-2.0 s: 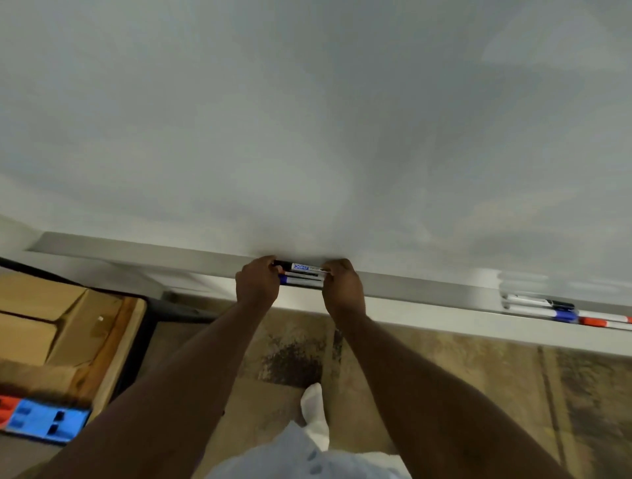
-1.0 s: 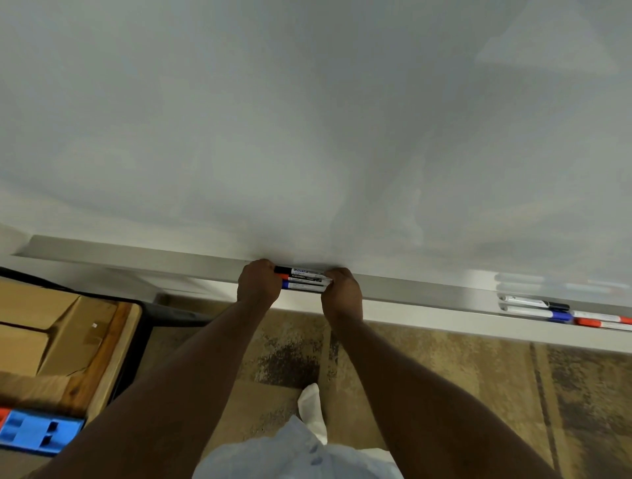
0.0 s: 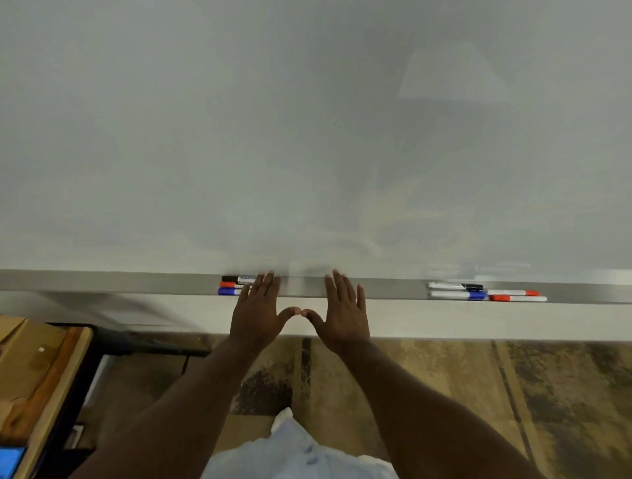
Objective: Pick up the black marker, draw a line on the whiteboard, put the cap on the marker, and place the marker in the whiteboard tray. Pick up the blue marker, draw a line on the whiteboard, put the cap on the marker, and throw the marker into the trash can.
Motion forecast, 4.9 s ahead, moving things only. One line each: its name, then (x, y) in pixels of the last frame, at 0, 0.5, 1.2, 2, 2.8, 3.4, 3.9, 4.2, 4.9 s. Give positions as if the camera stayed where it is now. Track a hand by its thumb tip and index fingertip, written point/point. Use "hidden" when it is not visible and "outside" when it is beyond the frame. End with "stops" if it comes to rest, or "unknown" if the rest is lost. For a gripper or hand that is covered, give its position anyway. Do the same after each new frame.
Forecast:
white marker with blue cap: (458, 294) (458, 294) (458, 294) (446, 296) (481, 305) (480, 328) (457, 308) (453, 292) (552, 207)
left hand: (298, 305)/(275, 275) (415, 326)/(382, 289) (477, 328)/(442, 296) (438, 303)/(439, 294) (478, 306)/(479, 294) (478, 338)/(475, 330) (457, 315)/(455, 313) (452, 297)/(450, 299) (445, 218)/(456, 189)
right hand: (304, 306)/(330, 274) (422, 326)/(440, 287) (480, 326)/(493, 294) (465, 306)/(459, 296) (494, 311)/(486, 303) (498, 344)/(497, 322) (479, 320)/(458, 300) (470, 301)/(458, 293) (591, 218)/(555, 203)

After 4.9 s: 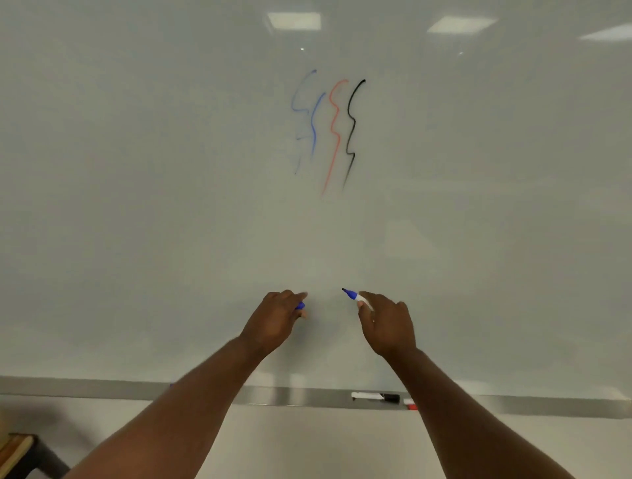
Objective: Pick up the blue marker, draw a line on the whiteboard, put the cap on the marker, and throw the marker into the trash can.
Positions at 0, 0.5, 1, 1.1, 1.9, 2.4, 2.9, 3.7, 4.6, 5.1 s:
white marker with blue cap: (362, 300) (371, 200) (381, 139) (381, 130) (383, 145) (383, 209) (365, 162) (352, 165) (344, 223) (340, 305)
left hand: (298, 306)/(303, 289) (289, 173)/(287, 161) (278, 91)/(280, 78) (278, 91)/(282, 78) (277, 90)/(280, 73) (282, 93)/(283, 83) (317, 146)/(318, 130) (328, 163)/(330, 152) (334, 227)/(332, 218) (336, 308)/(331, 304)
right hand: (363, 300)/(358, 296) (372, 214)/(360, 200) (368, 136)/(373, 119) (374, 127)/(371, 113) (376, 147)/(379, 132) (377, 208)/(373, 197) (371, 176)/(371, 157) (368, 176)/(364, 159) (355, 233)/(354, 221) (345, 305)/(345, 297)

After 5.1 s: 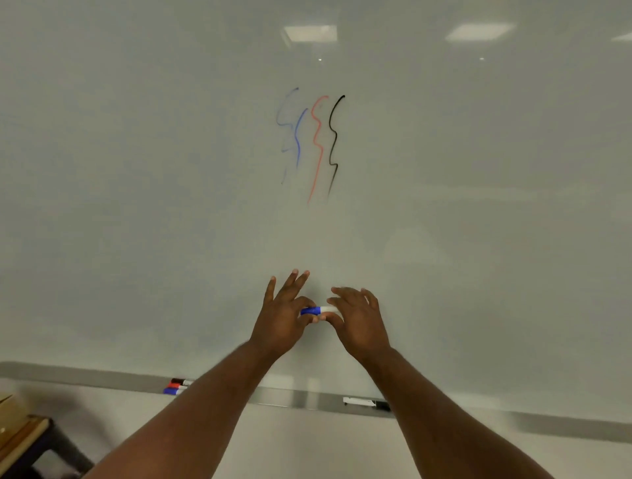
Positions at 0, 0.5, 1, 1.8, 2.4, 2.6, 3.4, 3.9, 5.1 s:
white marker with blue cap: (322, 310) (310, 397) outside outside outside outside outside stops
left hand: (317, 313)/(314, 309) (306, 405)/(302, 402) outside outside outside outside outside outside outside
right hand: (326, 310)/(329, 303) (312, 399)/(315, 394) outside/(264, 478) outside outside outside outside outside outside

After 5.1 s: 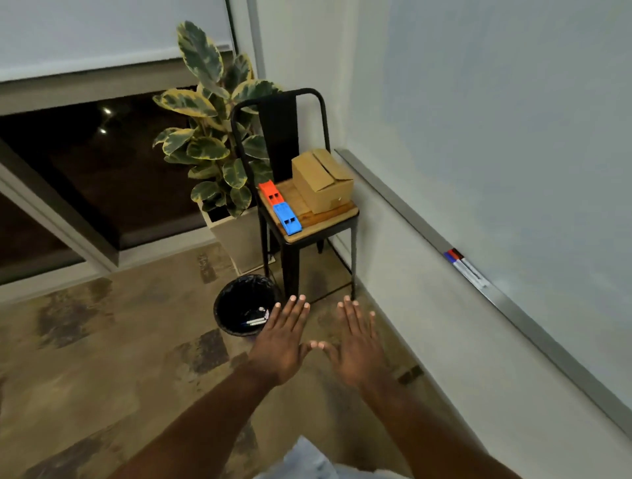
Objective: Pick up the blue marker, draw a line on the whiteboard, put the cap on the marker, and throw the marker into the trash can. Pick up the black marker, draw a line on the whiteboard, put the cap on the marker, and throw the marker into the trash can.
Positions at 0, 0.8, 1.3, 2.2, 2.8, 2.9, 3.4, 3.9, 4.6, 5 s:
left hand: (319, 341)/(309, 306) (588, 452)/(568, 396) outside outside outside outside outside outside outside outside
right hand: (324, 341)/(346, 304) (588, 452)/(629, 429) outside outside outside outside outside outside outside outside

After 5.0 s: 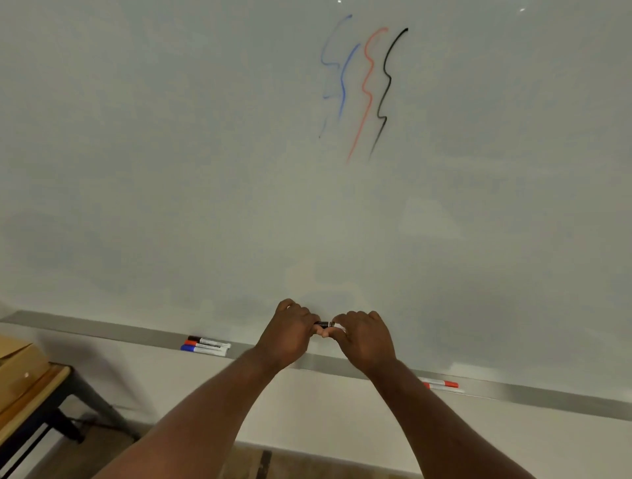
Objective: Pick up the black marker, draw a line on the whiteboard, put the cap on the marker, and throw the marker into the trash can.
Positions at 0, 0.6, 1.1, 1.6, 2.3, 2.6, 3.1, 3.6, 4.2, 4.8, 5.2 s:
white marker with black cap: (336, 325) (387, 268) (396, 197) (405, 159) (408, 165) (396, 196) (374, 178) (389, 181) (394, 168) (381, 173) (349, 230)
left hand: (309, 325)/(313, 332) (308, 250)/(306, 247) (297, 118)/(294, 113) (298, 117)/(298, 107) (299, 122)/(296, 106) (299, 123)/(298, 108) (323, 157)/(322, 147) (352, 177)/(351, 165) (370, 167)/(370, 157) (362, 179)/(355, 167) (332, 237)/(327, 227)
right hand: (326, 323)/(337, 330) (385, 264)/(384, 264) (401, 201)/(390, 181) (395, 150)/(396, 138) (403, 158)/(406, 147) (390, 184)/(384, 185) (379, 190)/(378, 170) (401, 192)/(395, 172) (410, 176)/(399, 159) (396, 183)/(387, 168) (359, 241)/(353, 227)

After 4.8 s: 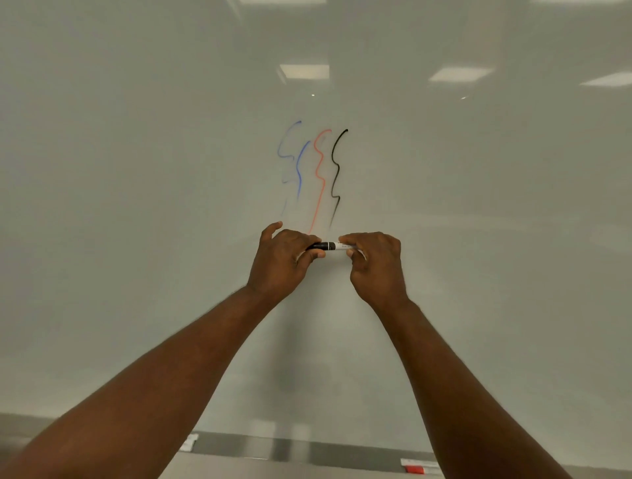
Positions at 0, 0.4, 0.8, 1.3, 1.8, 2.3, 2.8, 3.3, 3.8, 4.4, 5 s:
white marker with black cap: (338, 246) (313, 300) (285, 377) (234, 463) outside outside outside outside outside hidden hidden
left hand: (320, 252)/(314, 241) (296, 309)/(292, 299) (269, 388)/(265, 380) (218, 478)/(211, 473) outside outside outside outside outside outside outside
right hand: (352, 254)/(342, 241) (324, 311)/(317, 298) (290, 381)/(289, 373) (242, 456)/(239, 453) outside outside outside outside outside outside outside

